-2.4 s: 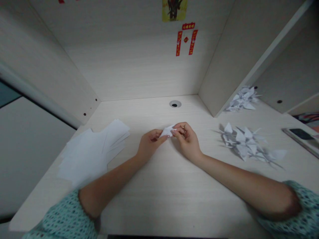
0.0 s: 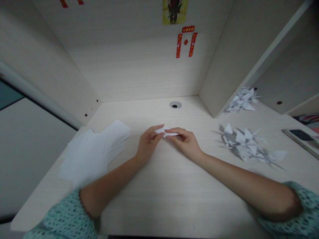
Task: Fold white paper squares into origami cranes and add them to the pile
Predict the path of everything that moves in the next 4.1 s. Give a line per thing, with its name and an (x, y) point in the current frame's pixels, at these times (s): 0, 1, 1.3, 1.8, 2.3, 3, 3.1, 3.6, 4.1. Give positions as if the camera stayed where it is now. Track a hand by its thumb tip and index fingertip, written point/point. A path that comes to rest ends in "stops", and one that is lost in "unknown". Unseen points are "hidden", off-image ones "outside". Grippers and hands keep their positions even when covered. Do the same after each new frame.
left hand: (164, 134)/(163, 125) (167, 138)/(165, 129) (166, 136)/(166, 131) (166, 136)/(166, 133) (166, 135)/(166, 134) (165, 134)/(165, 132) stops

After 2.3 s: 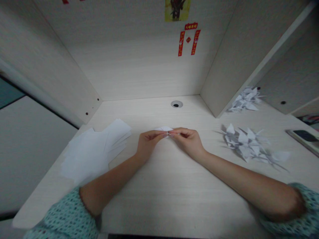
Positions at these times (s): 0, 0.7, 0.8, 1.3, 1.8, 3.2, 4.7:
left hand: (167, 134)/(167, 133) (166, 133)/(166, 131) (165, 133)/(165, 130) (164, 133)/(165, 130) (164, 132)/(164, 130) (164, 132)/(162, 131) (163, 131)/(150, 131)

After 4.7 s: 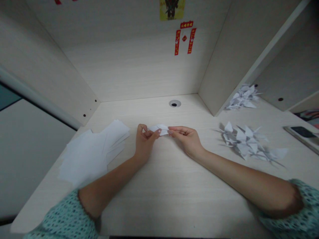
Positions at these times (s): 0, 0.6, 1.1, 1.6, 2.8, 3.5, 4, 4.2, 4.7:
left hand: (161, 131)/(148, 131) (163, 133)/(152, 129) (160, 130)/(150, 126) (164, 134)/(155, 123) (162, 131)/(161, 137) (160, 130)/(154, 119) (164, 136)/(165, 129) (162, 134)/(163, 129) (163, 134)/(164, 131)
right hand: (169, 132)/(169, 129) (167, 135)/(168, 130) (167, 135)/(166, 128) (167, 134)/(166, 134) (165, 138)/(165, 139) (170, 131)/(169, 129) (170, 133)/(167, 128) (168, 136)/(165, 130) (170, 133)/(168, 132)

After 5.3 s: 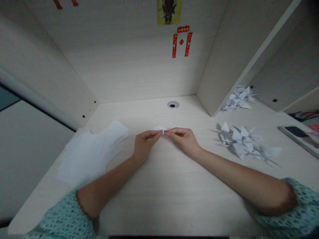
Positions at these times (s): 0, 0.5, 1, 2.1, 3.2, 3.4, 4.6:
folded white origami paper: (160, 129) (160, 129) (161, 129) (160, 128) (159, 130) (160, 131) (162, 138)
left hand: (161, 134)/(163, 132) (161, 134)/(162, 131) (161, 134)/(161, 132) (160, 132)/(159, 131) (161, 134)/(152, 127) (162, 135)/(154, 128) (162, 134)/(155, 123)
right hand: (166, 134)/(165, 133) (167, 133)/(166, 131) (168, 132)/(168, 129) (167, 133)/(167, 129) (166, 134)/(166, 126) (164, 136)/(165, 131) (165, 137)/(164, 132)

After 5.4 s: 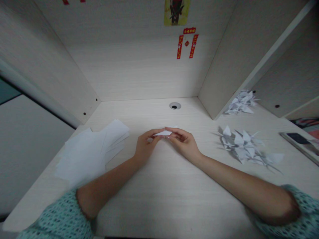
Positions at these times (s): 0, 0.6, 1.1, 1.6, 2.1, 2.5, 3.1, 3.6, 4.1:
left hand: (163, 136)/(164, 130) (162, 134)/(162, 134) (164, 136)/(165, 135) (165, 137)/(166, 136) (166, 137)/(164, 136) (165, 136)/(162, 136) (165, 136)/(164, 130) stops
right hand: (168, 138)/(165, 129) (169, 135)/(168, 134) (168, 137)/(167, 136) (169, 137)/(168, 135) (169, 136)/(169, 134) (170, 135)/(170, 133) (169, 137)/(169, 134) (170, 135)/(169, 133) (170, 135)/(170, 131)

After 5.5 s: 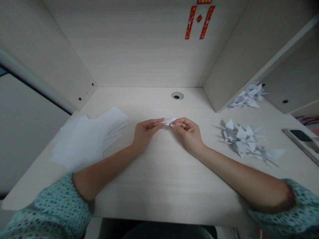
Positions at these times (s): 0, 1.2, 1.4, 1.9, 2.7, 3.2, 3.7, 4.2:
folded white origami paper: (169, 121) (172, 121) (172, 122) (174, 122) (176, 124) (176, 125) (176, 123) (177, 122)
left hand: (164, 125)/(163, 119) (163, 125)/(164, 115) (165, 124)/(168, 123) (168, 128)/(169, 131) (170, 130)/(171, 133) (170, 131)/(171, 135) (169, 130)/(168, 134) (170, 131)/(167, 136)
right hand: (172, 126)/(174, 124) (176, 121)/(178, 119) (175, 122)/(178, 119) (172, 125)/(180, 113) (170, 127)/(171, 125) (170, 126)/(170, 127) (171, 124)/(171, 124) (172, 123)/(171, 124)

